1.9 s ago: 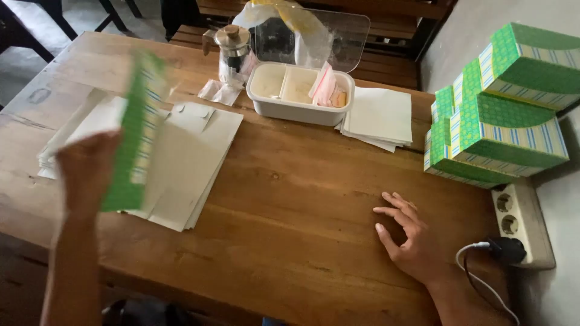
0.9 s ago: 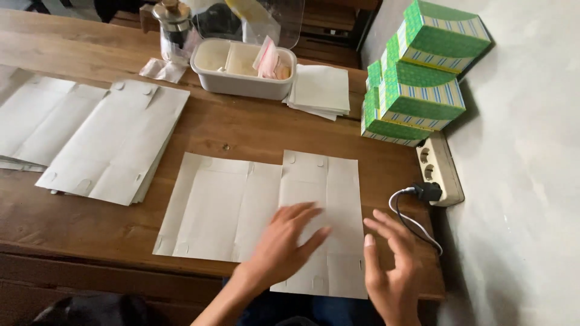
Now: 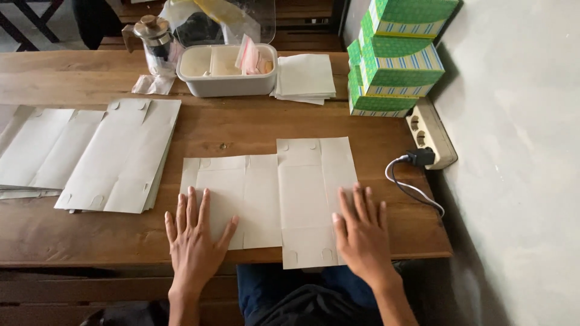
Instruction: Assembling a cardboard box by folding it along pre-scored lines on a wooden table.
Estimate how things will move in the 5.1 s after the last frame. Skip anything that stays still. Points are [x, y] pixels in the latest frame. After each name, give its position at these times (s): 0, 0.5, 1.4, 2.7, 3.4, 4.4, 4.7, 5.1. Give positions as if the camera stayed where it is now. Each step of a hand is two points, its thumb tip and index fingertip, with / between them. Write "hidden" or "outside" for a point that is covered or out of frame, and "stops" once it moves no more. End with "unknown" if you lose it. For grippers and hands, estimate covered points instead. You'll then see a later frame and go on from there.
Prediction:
green and white cardboard box blank: [272, 201] [270, 204] [274, 200] [280, 203] [272, 200] [257, 170] [259, 177] [261, 192]
left hand: [235, 221]/[205, 191] [318, 217]/[314, 187] [229, 211]/[208, 182] [228, 203]/[203, 174] [235, 247]/[201, 216] [315, 279]/[306, 239] [345, 265]/[336, 240] [333, 262]/[339, 244]
right hand: [336, 217]/[339, 190] [341, 219]/[343, 191] [265, 211]/[272, 182] [240, 221]/[246, 189] [278, 182]/[288, 157] [210, 188]/[211, 168] [222, 211]/[216, 194] [242, 231]/[234, 220]

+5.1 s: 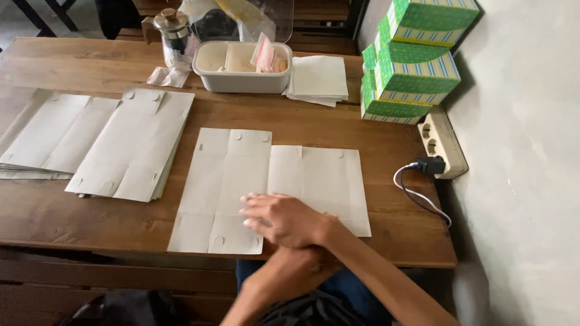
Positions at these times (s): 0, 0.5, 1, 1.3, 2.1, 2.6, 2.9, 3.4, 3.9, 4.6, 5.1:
left hand: [336, 262]/[343, 245] [266, 214]/[246, 178] [269, 208]/[246, 180] [332, 211]/[322, 172] [342, 213]/[336, 182] [343, 221]/[349, 193] [347, 218]/[348, 194] [351, 217]/[346, 191] [351, 217]/[349, 186] stops
right hand: [247, 225]/[240, 214] [342, 212]/[346, 191] [366, 218]/[372, 203] [370, 218]/[372, 204] [357, 233]/[356, 208] [352, 236]/[348, 215] [356, 231]/[352, 214] [358, 230]/[353, 208] [349, 184]/[347, 162] [352, 237]/[351, 211] [348, 192]/[344, 172]

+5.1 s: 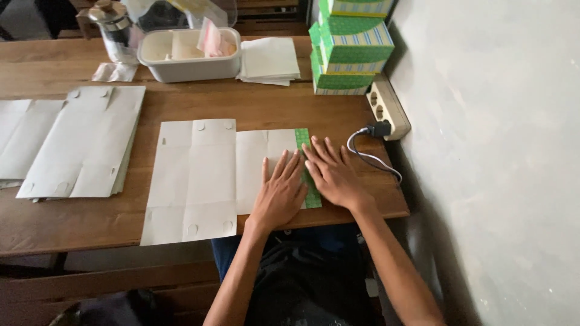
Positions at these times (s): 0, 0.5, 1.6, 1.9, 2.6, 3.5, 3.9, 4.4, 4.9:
green and white cardboard box blank: [234, 176] [232, 175] [230, 181] [231, 178] [234, 175] [240, 178] [255, 183] [259, 185] [249, 168]
left hand: [307, 186]/[305, 158] [305, 187]/[303, 160] [304, 184]/[301, 158] [303, 186]/[304, 159] [304, 196]/[309, 166] [308, 188]/[307, 164] [261, 262]/[233, 189] [184, 228]/[175, 212] [128, 116]/[90, 95]
right hand: [306, 163]/[301, 146] [310, 188]/[308, 163] [307, 165]/[301, 151] [304, 147]/[301, 128] [315, 192]/[311, 168] [333, 171]/[325, 170] [343, 158]/[351, 149] [367, 139]/[371, 138] [356, 142]/[357, 136]

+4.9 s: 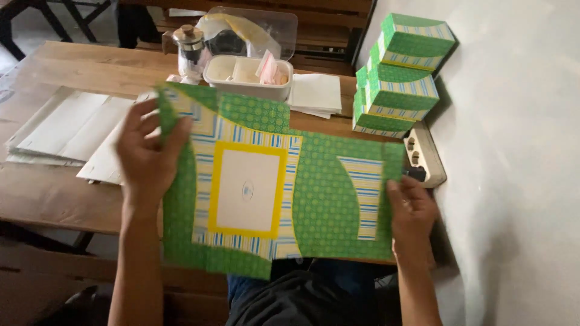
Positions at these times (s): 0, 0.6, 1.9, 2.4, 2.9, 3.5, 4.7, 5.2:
green and white cardboard box blank: [283, 188] [279, 201] [269, 189] stops
left hand: [195, 124]/[170, 102] [336, 251]/[333, 205] [336, 221]/[339, 177] [338, 227]/[337, 177] [338, 227]/[337, 177] [336, 221]/[338, 175] [340, 224]/[338, 177] [335, 235]/[337, 175]
right hand: [389, 182]/[392, 176] [356, 198]/[357, 186] [340, 222]/[340, 198] [341, 196]/[340, 176] [339, 195]/[341, 175] [342, 237]/[341, 212] [341, 193]/[341, 172] [340, 233]/[341, 205]

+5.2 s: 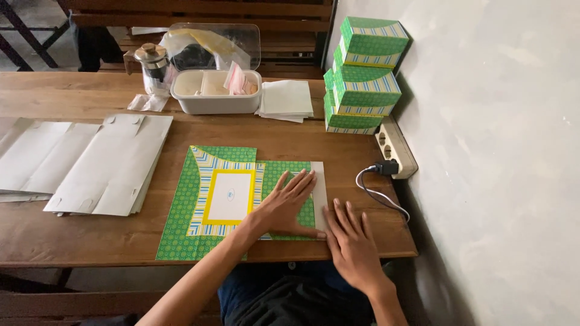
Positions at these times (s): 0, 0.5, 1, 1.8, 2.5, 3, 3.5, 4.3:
left hand: [321, 237]/[317, 178] [320, 238]/[317, 178] [326, 239]/[318, 180] [321, 240]/[317, 179] [324, 244]/[318, 181] [320, 238]/[317, 178] [321, 238]/[317, 179] [322, 217]/[304, 156]
right hand: [326, 234]/[323, 207] [326, 220]/[322, 197] [320, 192]/[320, 173] [328, 237]/[325, 213] [319, 191]/[318, 177] [324, 219]/[321, 196] [329, 240]/[325, 218] [300, 213]/[298, 183]

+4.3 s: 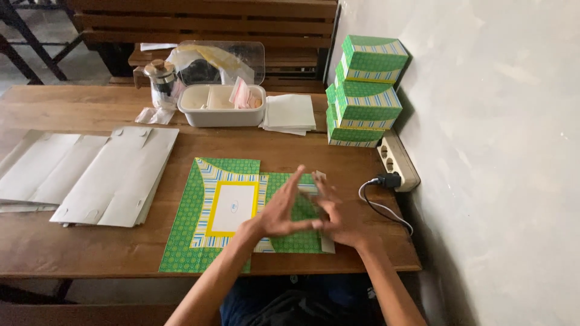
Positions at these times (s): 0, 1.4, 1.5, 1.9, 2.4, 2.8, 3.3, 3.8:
green and white cardboard box blank: [254, 213] [277, 208] [270, 203] [241, 198] [247, 142] [279, 150] [286, 167] [289, 168]
left hand: [323, 229]/[306, 168] [259, 288]/[207, 249] [239, 250]/[195, 241] [191, 219]/[180, 210] [294, 141]/[296, 123] [313, 138]/[314, 106] [330, 167]/[319, 149] [312, 233]/[308, 203]
right hand: [301, 225]/[299, 195] [349, 215]/[351, 208] [355, 216]/[349, 213] [334, 222]/[328, 214] [298, 232]/[291, 242] [299, 231]/[303, 222] [303, 230]/[301, 226] [322, 242]/[317, 247]

